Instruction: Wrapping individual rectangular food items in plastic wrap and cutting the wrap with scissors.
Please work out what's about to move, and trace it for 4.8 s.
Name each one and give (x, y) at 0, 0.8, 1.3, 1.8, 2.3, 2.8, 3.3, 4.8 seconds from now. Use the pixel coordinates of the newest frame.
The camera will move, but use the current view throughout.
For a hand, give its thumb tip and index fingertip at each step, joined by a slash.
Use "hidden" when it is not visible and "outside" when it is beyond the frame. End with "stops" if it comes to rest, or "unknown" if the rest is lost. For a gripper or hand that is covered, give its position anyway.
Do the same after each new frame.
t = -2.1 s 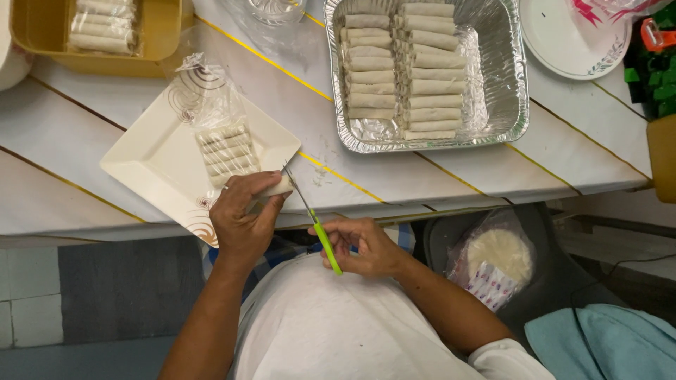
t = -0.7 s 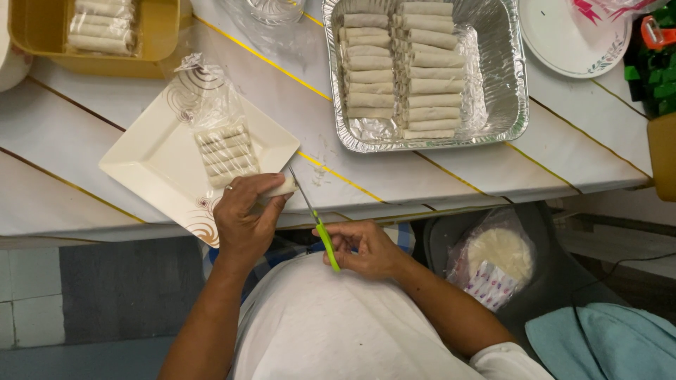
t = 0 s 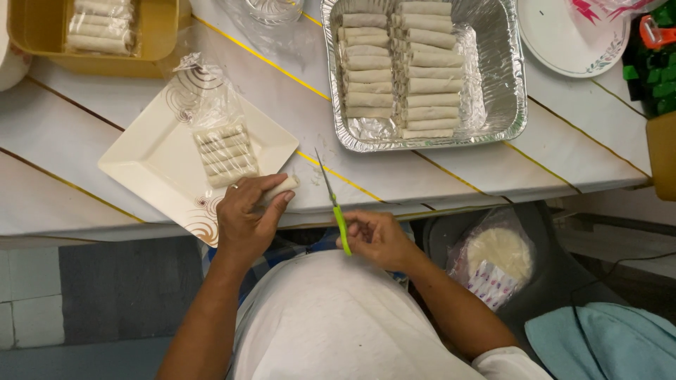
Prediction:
green-handled scissors: (336, 208) (354, 173) (350, 158) stops
single spring roll: (279, 188) (278, 188) (282, 185) (305, 215) (299, 215) (306, 208) (316, 209) (320, 230)
left hand: (290, 192)/(284, 179) (283, 192)/(283, 173) (291, 188)/(289, 169) (311, 216)/(319, 204) (314, 218)/(318, 200) (310, 214)/(315, 201) (255, 169)/(248, 149) (175, 62)/(167, 47)
right hand: (339, 244)/(335, 219) (372, 198)/(376, 182) (367, 178)/(362, 165) (317, 218)/(311, 198) (312, 222)/(304, 205) (311, 218)/(306, 194) (318, 216)/(316, 192) (324, 233)/(319, 212)

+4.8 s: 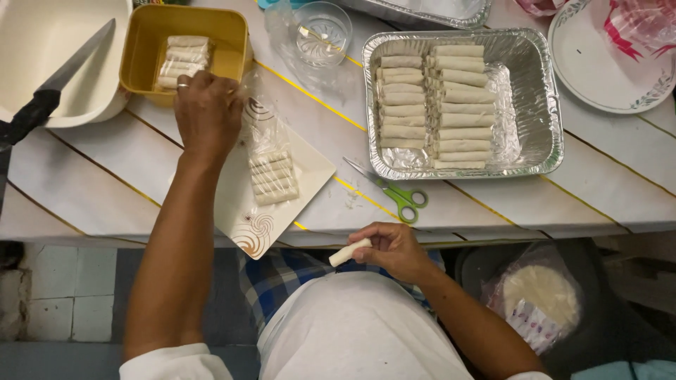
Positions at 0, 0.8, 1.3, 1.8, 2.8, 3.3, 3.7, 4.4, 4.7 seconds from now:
single spring roll: (350, 252) (351, 257) (352, 259) (356, 258) (357, 244) (363, 245) (365, 243) (361, 249) (361, 248)
clear plastic bag of spring rolls: (271, 169) (259, 168) (259, 157) (241, 138) (218, 188) (239, 201) stops
left hand: (237, 100)/(232, 89) (205, 89)/(201, 93) (208, 74)/(196, 86) (145, 57)/(135, 74) (227, 210)/(219, 198) (304, 219)/(294, 206) (329, 265)/(313, 238) outside (108, 165)/outside
right hand: (353, 255)/(350, 235) (353, 261)/(350, 242) (356, 263)/(352, 249) (360, 263)/(356, 250) (358, 249)/(358, 232) (365, 246)/(364, 231) (371, 244)/(369, 234) (367, 249)/(366, 239) (365, 248)/(364, 235)

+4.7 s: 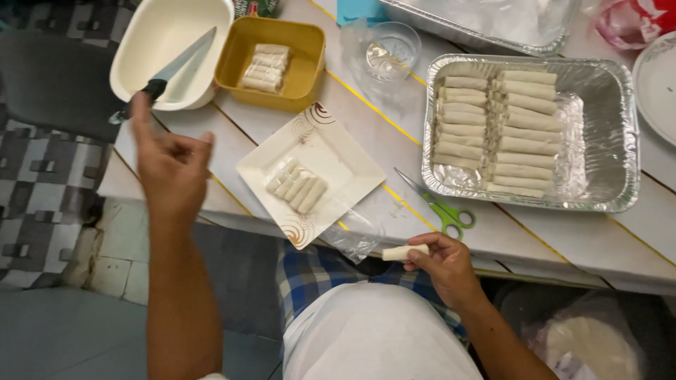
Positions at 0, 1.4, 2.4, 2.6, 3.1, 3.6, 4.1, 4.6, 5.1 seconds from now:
single spring roll: (405, 252) (410, 245) (375, 237) (369, 236) (366, 231) (393, 224) (367, 177) (367, 169) (367, 169)
left hand: (206, 138)/(137, 94) (365, 243)/(351, 230) (357, 238)/(358, 234) (359, 239)/(360, 237) (362, 240)/(362, 238) (316, 218)/(312, 217) (326, 235)/(323, 234) (335, 231)/(332, 230) (339, 232)/(338, 222)
right hand: (410, 253)/(410, 240) (417, 244)/(419, 233) (380, 246)/(387, 230) (373, 245)/(380, 232) (370, 236)/(382, 222) (396, 228)/(401, 214) (366, 176)/(372, 171) (358, 214)/(366, 186) (353, 224)/(347, 220)

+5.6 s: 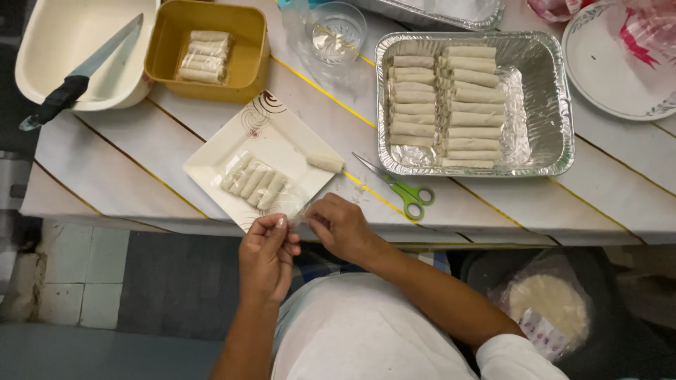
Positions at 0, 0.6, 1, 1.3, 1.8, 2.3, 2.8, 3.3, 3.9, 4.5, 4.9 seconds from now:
left hand: (282, 220)/(281, 219) (292, 218)/(289, 216) (275, 207)/(275, 206) (271, 209)/(266, 205) (285, 216)/(279, 204) (285, 219)/(279, 218) (282, 215)/(279, 218) (279, 213)/(281, 217) (293, 217)/(281, 207) (290, 211)/(285, 215) (281, 209)/(274, 213)
right hand: (309, 220)/(309, 216) (305, 202)/(305, 198) (295, 223)/(295, 214) (298, 206)/(296, 207) (290, 193)/(290, 199) (293, 207)/(292, 201) (298, 204)/(293, 201) (290, 208)/(287, 199) (306, 195)/(300, 192) (287, 209)/(279, 184) (317, 165)/(311, 138)

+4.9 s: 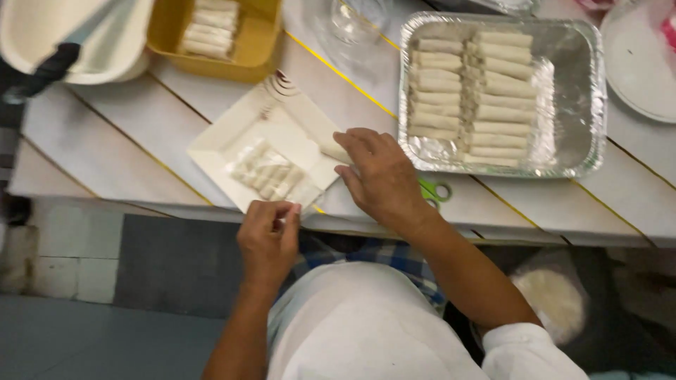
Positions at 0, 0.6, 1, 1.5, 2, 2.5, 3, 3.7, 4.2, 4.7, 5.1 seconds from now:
single spring roll: (336, 152) (341, 151) (344, 178) (334, 205) (323, 198) (313, 194) (304, 195) (300, 196) (297, 195) (294, 195) (291, 192)
left hand: (298, 207)/(291, 211) (302, 209)/(298, 210) (302, 205)/(298, 208) (304, 205)/(302, 207) (314, 211)/(312, 213) (310, 212)/(308, 210) (312, 221)/(309, 218) (303, 225)/(291, 219) (306, 232)/(303, 233) (305, 231)/(300, 234) (311, 232)/(306, 235)
right hand: (339, 164)/(335, 134) (349, 161)/(347, 147) (349, 190)/(350, 177) (342, 214)/(338, 203) (325, 203)/(325, 192) (314, 220)/(320, 204) (310, 216)/(316, 195) (305, 217)/(310, 192) (309, 212)/(302, 183) (314, 211)/(303, 178) (301, 202)/(303, 174)

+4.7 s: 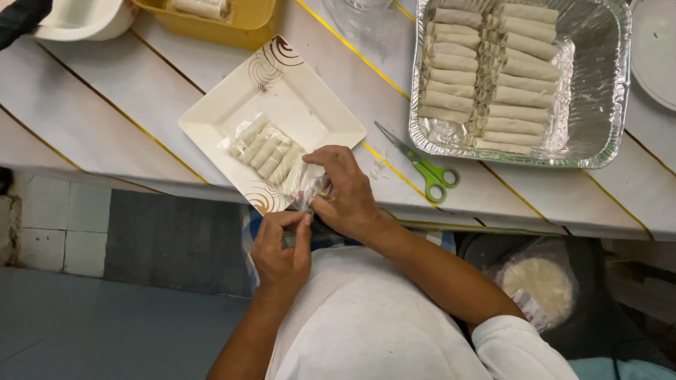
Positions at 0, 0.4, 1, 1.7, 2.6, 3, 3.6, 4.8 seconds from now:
clear plastic bag of spring rolls: (268, 153) (268, 153) (270, 153) (273, 153) (290, 147) (284, 149) (287, 149) (275, 149)
left hand: (307, 215)/(302, 218) (313, 216)/(308, 219) (309, 219)/(285, 198) (296, 214)/(272, 187) (298, 167)/(308, 116) (308, 136)/(306, 126) (312, 135)/(309, 125) (284, 107)/(282, 98)
right hand: (316, 194)/(305, 158) (302, 183)/(306, 153) (306, 181)/(301, 144) (335, 162)/(314, 149) (303, 121)/(290, 124) (329, 108)/(332, 94) (330, 139)/(331, 134) (280, 96)/(283, 102)

